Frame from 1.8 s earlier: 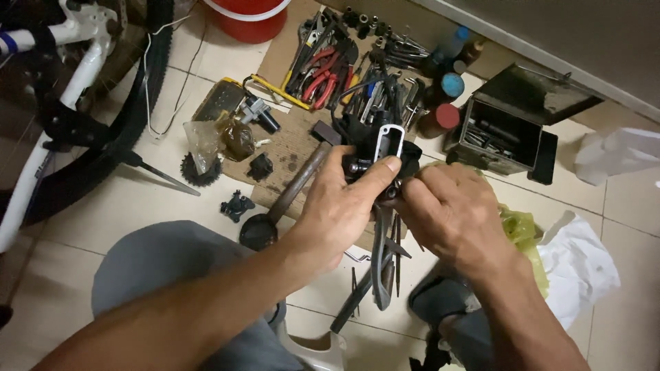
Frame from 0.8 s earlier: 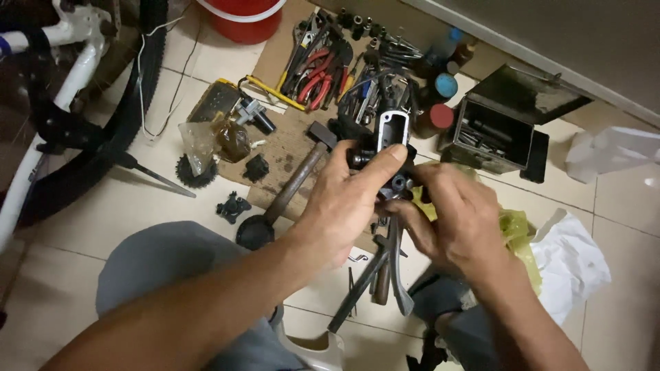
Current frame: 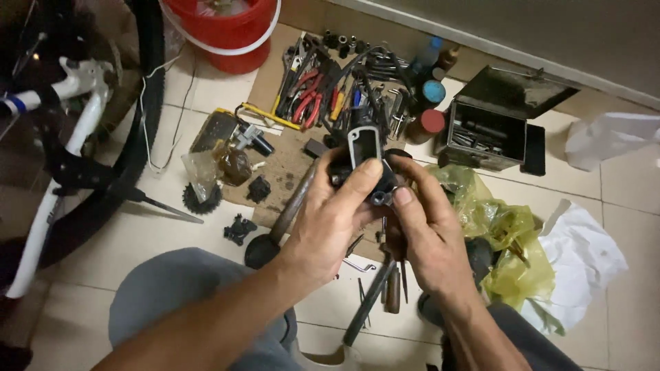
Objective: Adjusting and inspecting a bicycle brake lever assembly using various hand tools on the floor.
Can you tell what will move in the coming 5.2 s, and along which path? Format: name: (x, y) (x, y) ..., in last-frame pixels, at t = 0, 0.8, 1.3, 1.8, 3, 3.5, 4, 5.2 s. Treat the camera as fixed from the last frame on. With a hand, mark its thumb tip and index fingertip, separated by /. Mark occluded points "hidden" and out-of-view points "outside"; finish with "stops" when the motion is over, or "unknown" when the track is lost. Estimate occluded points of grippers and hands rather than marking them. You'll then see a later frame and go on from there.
brake master cylinder with silver lever: (373, 194) (395, 194) (395, 195) (399, 195) (402, 193) (408, 195) (410, 201) (412, 214)
left hand: (369, 167)/(364, 144) (376, 154)/(398, 164) (382, 162)/(397, 162) (398, 162)/(406, 175) (407, 166)/(415, 174) (409, 169)/(418, 175) (412, 167)/(419, 173) (431, 180)/(430, 186)
right hand: (402, 191)/(391, 159) (422, 190)/(400, 168) (422, 192)/(405, 170) (422, 199)/(404, 189) (408, 233)/(438, 183) (415, 231)/(441, 189) (431, 227)/(433, 206) (428, 226)/(443, 208)

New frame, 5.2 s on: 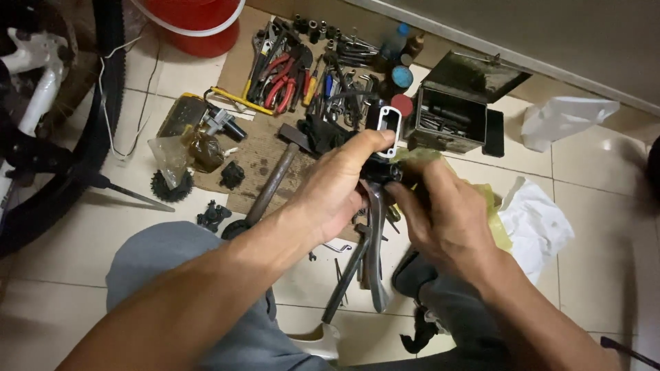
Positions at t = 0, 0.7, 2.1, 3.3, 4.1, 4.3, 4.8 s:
brake master cylinder with silver lever: (379, 173) (383, 177) (388, 180) (317, 156) (281, 121) (289, 121) (317, 137)
small hammer with black handle: (348, 274) (348, 274) (348, 274) (348, 274) (363, 253) (381, 211) (383, 195)
left hand: (394, 137)/(395, 148) (403, 143)/(399, 155) (402, 145)/(410, 170) (309, 104)/(334, 112) (250, 59)/(283, 92) (260, 58)/(290, 91) (294, 68)/(321, 98)
right hand: (394, 184)/(407, 166) (405, 188)/(409, 184) (399, 192)/(418, 196) (385, 242)/(388, 237) (365, 242)/(363, 241) (383, 204)/(394, 189) (390, 213)/(415, 168)

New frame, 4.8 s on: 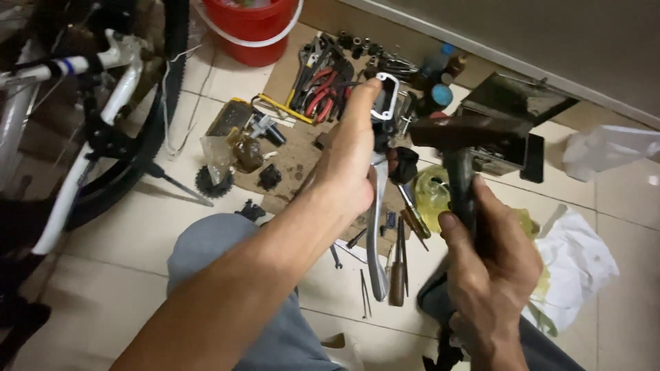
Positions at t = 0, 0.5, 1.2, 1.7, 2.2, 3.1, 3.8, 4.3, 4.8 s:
brake master cylinder with silver lever: (381, 142) (382, 144) (385, 146) (388, 147) (386, 144) (389, 141) (417, 161) (410, 169) (369, 159)
small hammer with black handle: (462, 196) (438, 199) (451, 201) (457, 224) (376, 286) (364, 284) (365, 297) stops
left hand: (375, 76)/(385, 106) (382, 84)/(380, 97) (386, 87)/(391, 98) (369, 74)/(394, 106) (372, 87)/(394, 112) (378, 114)/(399, 133) (397, 125)/(412, 147) (402, 148)/(406, 164) (365, 138)/(378, 149)
right hand: (442, 221)/(472, 179) (437, 226)/(460, 193) (432, 226)/(454, 200) (423, 228)/(430, 219) (368, 284)/(368, 285) (361, 296)/(358, 276) (429, 178)/(437, 168) (445, 183)/(449, 178) (389, 257)/(386, 256)

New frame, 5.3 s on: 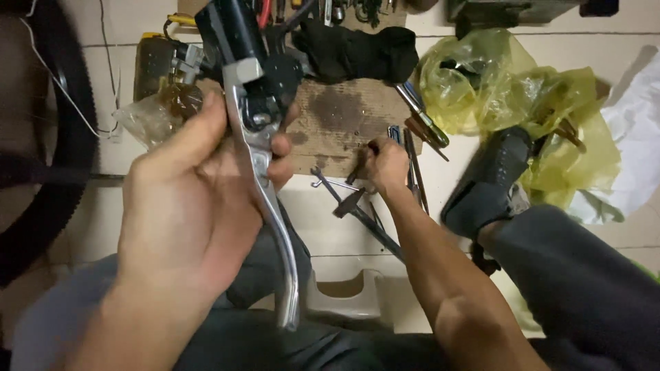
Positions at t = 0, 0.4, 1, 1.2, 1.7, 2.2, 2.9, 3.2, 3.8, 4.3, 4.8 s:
brake master cylinder with silver lever: (253, 103) (246, 81) (258, 74) (267, 75) (305, 94) (312, 104) (324, 101) (324, 100) (333, 103) (336, 105) (331, 101)
small metal nut: hidden hidden (357, 113) (367, 78) (337, 124) (332, 130) (349, 125) (346, 126) (359, 124) stops
left hand: (214, 99)/(255, 94) (212, 87)/(237, 94) (229, 74)/(254, 95) (237, 75)/(262, 82) (271, 80)/(304, 86) (280, 89)/(304, 79) (290, 91)/(303, 62) (287, 89)/(302, 52) (291, 88)/(306, 51) stops
right hand: (368, 149)/(370, 147) (358, 132)/(360, 131) (357, 113)/(356, 109) (372, 82)/(376, 72) (342, 143)/(345, 111) (347, 144)/(347, 115) (366, 139)/(366, 129) (357, 151)/(364, 124) (364, 147)/(375, 128) (390, 136)/(370, 134) (365, 158)/(378, 125)

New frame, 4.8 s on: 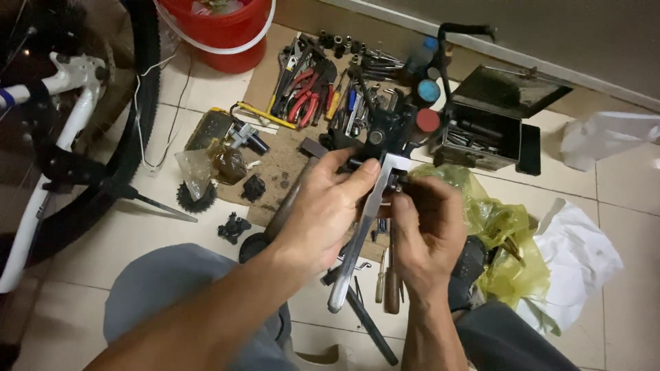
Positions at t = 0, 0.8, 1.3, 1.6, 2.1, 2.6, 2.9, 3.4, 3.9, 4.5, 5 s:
brake master cylinder with silver lever: (386, 173) (386, 171) (388, 172) (389, 172) (389, 176) (391, 180) (392, 179) (351, 175) (337, 166) (323, 163) (322, 156)
silver offset ring wrench: (356, 265) (356, 265) (356, 265) (356, 265) (356, 265) (356, 265) (356, 265) (356, 265) (356, 265) (350, 242) (345, 222)
left hand: (374, 162)/(375, 150) (374, 163)/(376, 151) (375, 163)/(377, 153) (375, 164)/(377, 152) (377, 167)/(376, 155) (381, 169)/(387, 170) (382, 174)/(385, 175) (345, 162)/(350, 146) (333, 159)/(344, 167) (329, 159)/(334, 161) (324, 156)/(321, 153)
right hand: (403, 200)/(409, 187) (395, 199)/(406, 181) (399, 198)/(405, 185) (398, 197)/(407, 183) (401, 199)/(405, 186) (403, 198)/(402, 188) (401, 203)/(406, 189) (349, 250)/(344, 243) (344, 263)/(345, 259) (344, 255)/(344, 252) (343, 220)/(346, 208)

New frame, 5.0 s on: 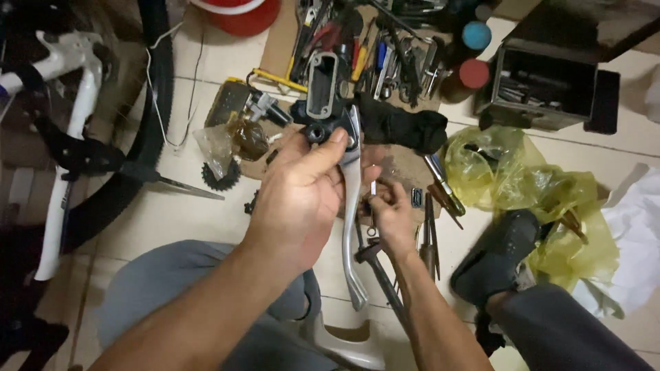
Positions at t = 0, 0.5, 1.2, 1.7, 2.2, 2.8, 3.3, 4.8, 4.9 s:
brake master cylinder with silver lever: (340, 134) (358, 141) (373, 139) (368, 135) (372, 143) (398, 146) (389, 151) (337, 114) (340, 113)
silver offset ring wrench: (373, 201) (410, 191) (397, 216) (433, 192) (458, 190) (463, 188) (436, 211) (372, 229) (372, 229)
left hand: (342, 135)/(339, 129) (342, 124)/(376, 129) (356, 125)/(408, 143) (357, 131)/(407, 137) (373, 148)/(352, 121) (395, 173)/(401, 129) (405, 170)/(395, 125) (317, 115)/(363, 103) (319, 114)/(364, 105)
right hand: (372, 198)/(374, 184) (405, 204)/(417, 193) (399, 216)/(406, 212) (427, 212)/(433, 186) (442, 204)/(449, 176) (454, 198)/(461, 173) (422, 207)/(412, 202) (364, 236)/(367, 232) (364, 236)/(369, 233)

